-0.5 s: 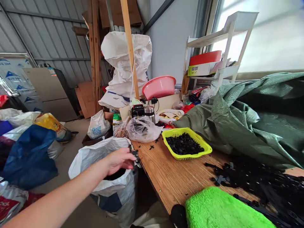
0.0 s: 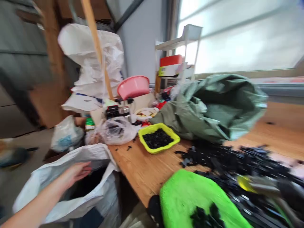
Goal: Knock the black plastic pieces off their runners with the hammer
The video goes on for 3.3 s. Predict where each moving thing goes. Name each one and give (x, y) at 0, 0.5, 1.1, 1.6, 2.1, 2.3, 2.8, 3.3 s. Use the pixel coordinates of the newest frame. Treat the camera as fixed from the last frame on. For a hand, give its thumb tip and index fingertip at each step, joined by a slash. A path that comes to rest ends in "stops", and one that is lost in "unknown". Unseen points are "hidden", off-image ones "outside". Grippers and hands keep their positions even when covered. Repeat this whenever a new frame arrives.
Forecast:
left hand: (90, 162)/(90, 165) (203, 165)/(197, 168) (214, 165)/(222, 164) (173, 152)/(175, 154) (176, 154)/(185, 144) (181, 160)/(198, 153) (184, 160)/(188, 160) (183, 167)/(177, 161)

